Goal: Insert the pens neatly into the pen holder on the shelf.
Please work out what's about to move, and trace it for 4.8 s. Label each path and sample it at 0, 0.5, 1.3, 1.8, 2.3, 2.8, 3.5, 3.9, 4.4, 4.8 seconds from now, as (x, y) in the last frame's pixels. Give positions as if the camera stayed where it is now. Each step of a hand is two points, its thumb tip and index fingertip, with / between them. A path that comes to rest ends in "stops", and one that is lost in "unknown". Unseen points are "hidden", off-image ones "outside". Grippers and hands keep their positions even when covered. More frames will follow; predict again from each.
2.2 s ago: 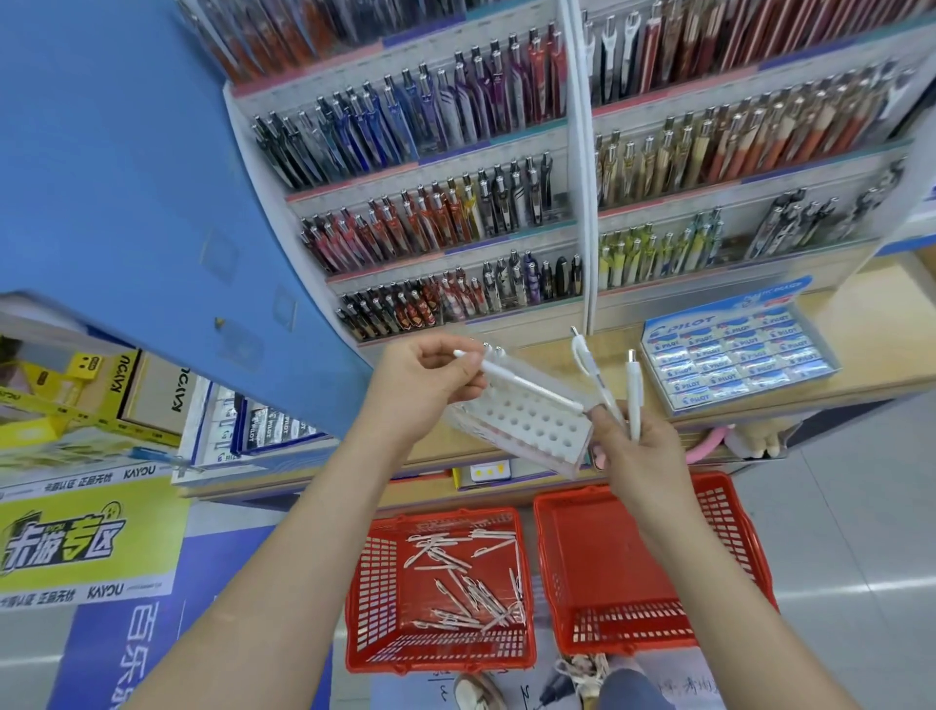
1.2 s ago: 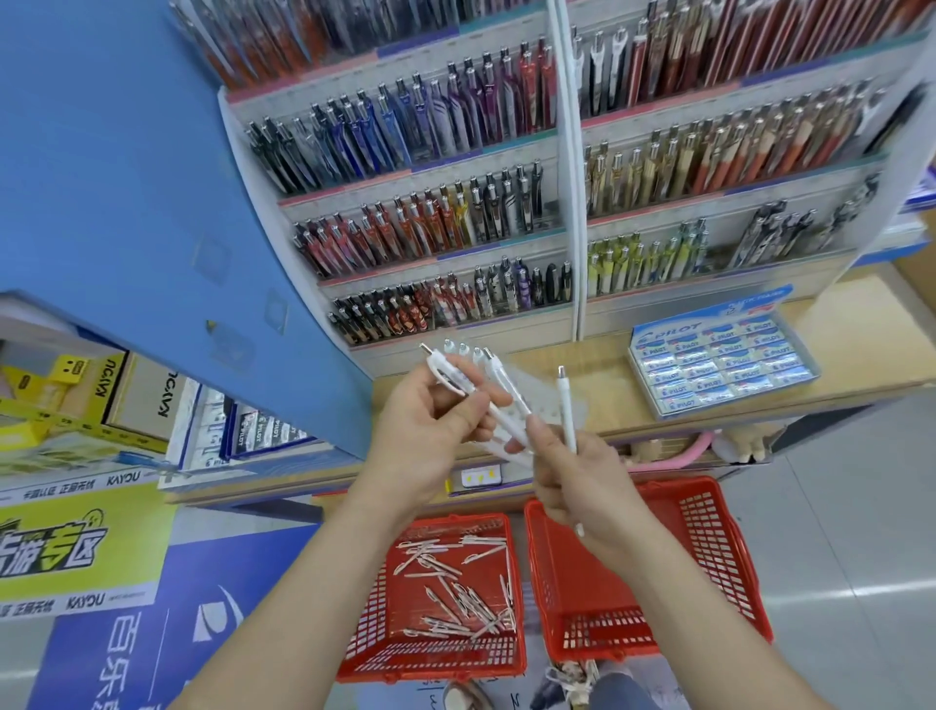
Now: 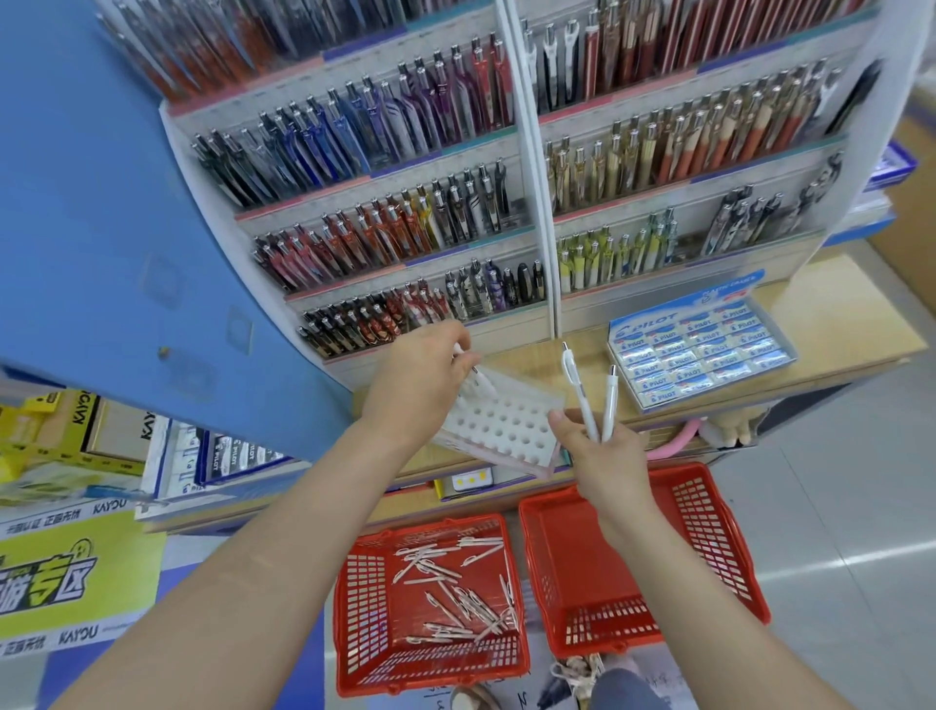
white click pen: (579, 392) (580, 391) (531, 374) (441, 374) (460, 383) (463, 378) hidden hidden hidden hidden
white click pen: (610, 407) (610, 405) (605, 397) (596, 412) (563, 408) (539, 411) (503, 398) (484, 375) (489, 377) hidden
left hand: (476, 345)/(463, 344) (476, 337)/(476, 330) (510, 344)/(512, 342) (409, 346)/(419, 344) (457, 367)/(455, 364) (464, 359)/(459, 357) (455, 368)/(461, 362) (475, 344)/(472, 346) (506, 346)/(492, 344) (484, 344)/(476, 335)
right hand: (554, 408)/(559, 417) (554, 408)/(561, 414) (560, 402)/(537, 401) (594, 411)/(571, 415) (569, 427)/(547, 422) (554, 445)/(533, 416) (547, 435)/(557, 404) (547, 432)/(558, 418) (552, 419)/(556, 398) (556, 406)/(561, 387)

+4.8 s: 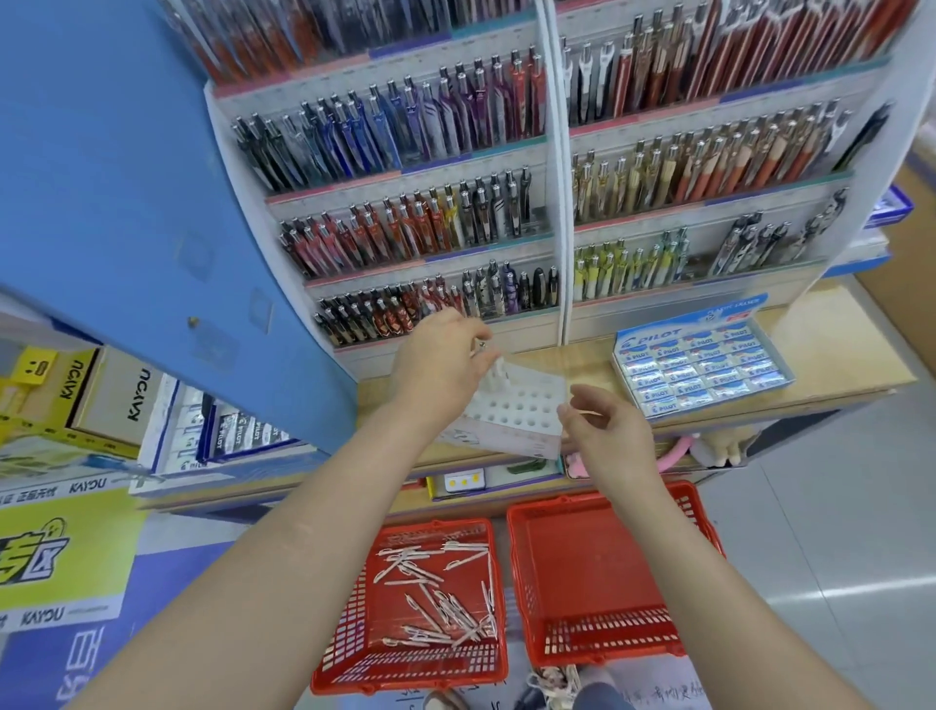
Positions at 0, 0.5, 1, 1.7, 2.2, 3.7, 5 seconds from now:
clear plastic pen holder: (510, 408) (450, 435) (450, 435) (450, 435) (450, 435) (450, 435) (494, 417)
white click pen: hidden hidden hidden hidden hidden (245, 608) (435, 381)
white click pen: hidden hidden hidden hidden hidden (310, 526) (561, 412)
white click pen: hidden hidden hidden hidden hidden (338, 541) (579, 415)
white click pen: hidden hidden hidden hidden hidden (358, 544) (590, 418)
left hand: (499, 340)/(491, 332) (282, 547)/(309, 529) (350, 656)/(357, 645) (425, 594)/(413, 584) (406, 593)/(406, 597) (166, 601)/(178, 578) (438, 357)/(434, 369)
right hand: (563, 407)/(568, 389) (429, 482)/(412, 482) (423, 607)/(414, 607) (457, 626)/(466, 614) (423, 602)/(430, 617) (313, 587)/(341, 598) (549, 441)/(561, 468)

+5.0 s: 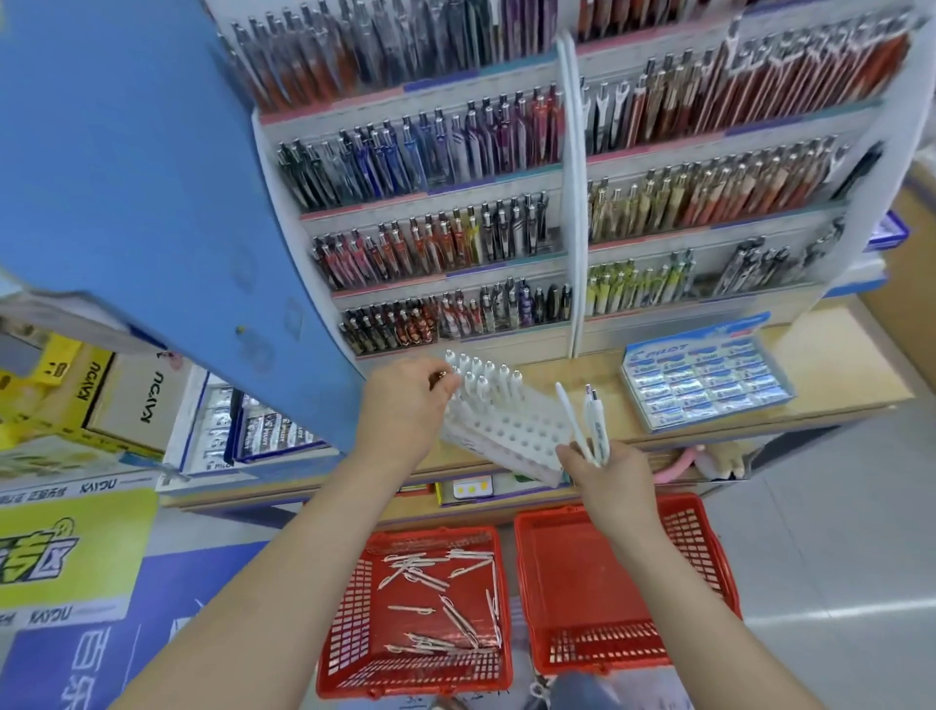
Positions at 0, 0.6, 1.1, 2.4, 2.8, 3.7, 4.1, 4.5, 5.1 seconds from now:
clear plastic pen holder: (509, 425) (515, 422) (515, 422) (515, 422) (521, 425) (531, 427) (531, 427) (531, 427) (522, 420)
white click pen: (573, 422) (575, 420) (595, 396) (517, 419) (490, 387) (506, 376) hidden hidden hidden
white click pen: (591, 425) (593, 422) (620, 410) (614, 404) (608, 419) (576, 408) (539, 415) (462, 390) (478, 401)
white click pen: (601, 427) (604, 425) (630, 415) (629, 410) (620, 427) (608, 430) (572, 422) (606, 431) (589, 428)
left hand: (459, 367)/(455, 378) (475, 372)/(464, 377) (476, 376)/(462, 378) (462, 399)/(461, 397) (483, 363)/(479, 369) (504, 367)/(498, 365) (525, 390)/(528, 379) (438, 359)/(446, 361) (477, 383)/(474, 384)
right hand: (561, 448)/(573, 475) (561, 442)/(569, 464) (594, 416)/(589, 438) (563, 424)/(559, 418) (589, 439)/(577, 431) (587, 429)/(565, 431) (552, 431)/(535, 450) (597, 446)/(577, 436) (572, 451)/(566, 446)

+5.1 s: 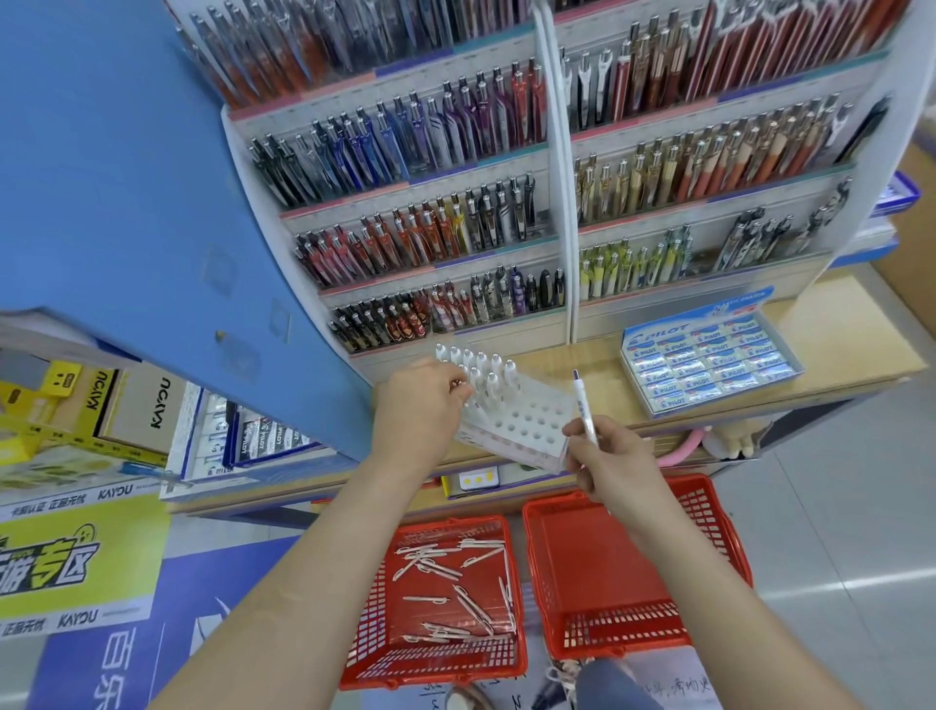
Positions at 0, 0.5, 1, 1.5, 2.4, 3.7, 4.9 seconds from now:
white click pen: (586, 417) (590, 414) (532, 427) (434, 391) (453, 407) hidden hidden
left hand: (469, 377)/(467, 378) (474, 372)/(467, 369) (496, 376)/(498, 371) (408, 366)/(409, 362) (446, 386)/(443, 388) (357, 653)/(367, 636) (431, 585)/(430, 581)
right hand: (570, 441)/(563, 437) (574, 422)/(562, 427) (527, 424)/(504, 445) (542, 438)/(562, 454) (549, 430)/(557, 436) (433, 600)/(423, 597) (484, 559)/(478, 547)

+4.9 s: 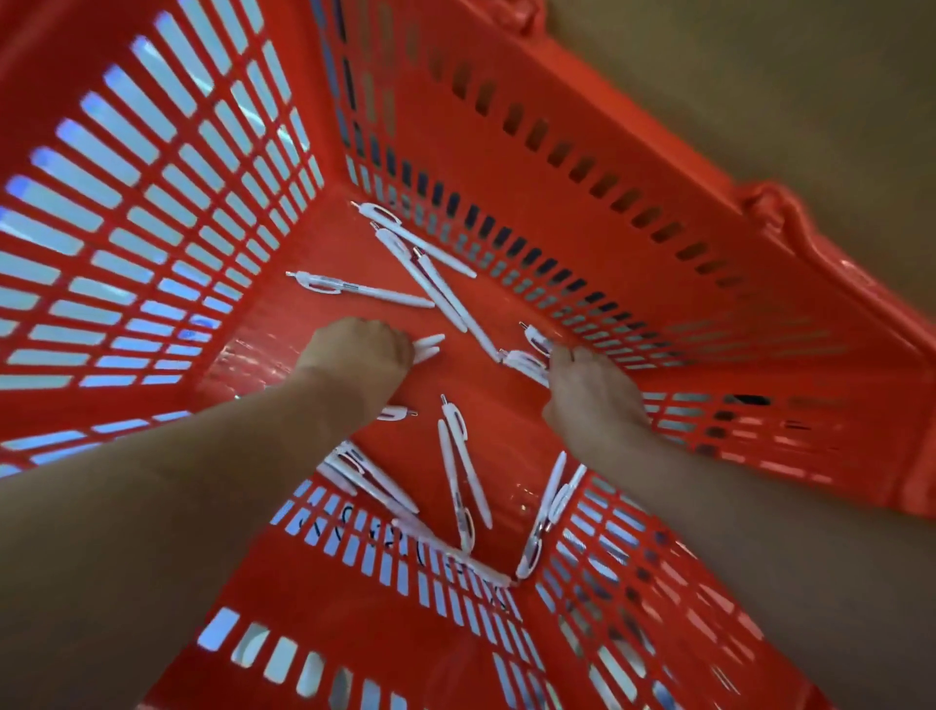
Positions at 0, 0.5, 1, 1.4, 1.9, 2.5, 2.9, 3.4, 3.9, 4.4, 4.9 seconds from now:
white click pen: (526, 366) (586, 360) hidden hidden hidden hidden hidden hidden hidden hidden hidden
white click pen: (543, 344) (616, 345) hidden hidden hidden hidden hidden hidden hidden hidden hidden
left hand: (402, 351)/(398, 338) (482, 336)/(518, 346) unknown
right hand: (560, 393)/(559, 359) (511, 303)/(467, 343) unknown

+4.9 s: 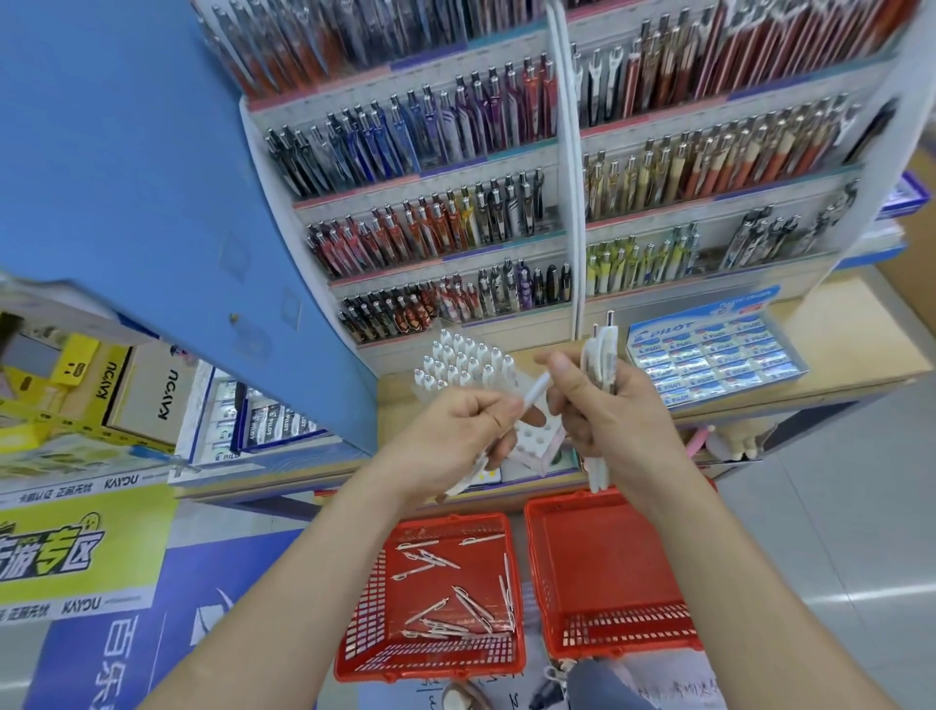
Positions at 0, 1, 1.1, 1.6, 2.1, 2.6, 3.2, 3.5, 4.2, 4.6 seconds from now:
white click pen: (512, 417) (475, 387) (478, 389) (480, 389) hidden hidden hidden hidden hidden hidden
white click pen: (591, 388) (610, 440) (608, 442) (582, 407) (587, 396) (526, 377) (496, 365) (500, 360) (518, 366) hidden
white click pen: (607, 385) (623, 441) (621, 442) (593, 407) (598, 396) (585, 404) (607, 414) (608, 424) (585, 410) (563, 422)
left hand: (520, 393)/(545, 430) (472, 360)/(467, 365) (476, 364)/(472, 367) (481, 373)/(472, 373) (485, 359)/(471, 360) (493, 339)/(499, 341) (454, 345)/(464, 338) (490, 337)/(489, 333) (523, 349)/(520, 345) (539, 349)/(543, 350)
right hand: (551, 359)/(537, 368) (591, 408)/(586, 396) (577, 419)/(582, 406) (553, 419)/(557, 415) (579, 395)/(561, 399) (550, 399)/(533, 415) (580, 406)/(569, 397) (597, 408)/(578, 400) (592, 414)/(565, 426) (572, 418)/(545, 440)

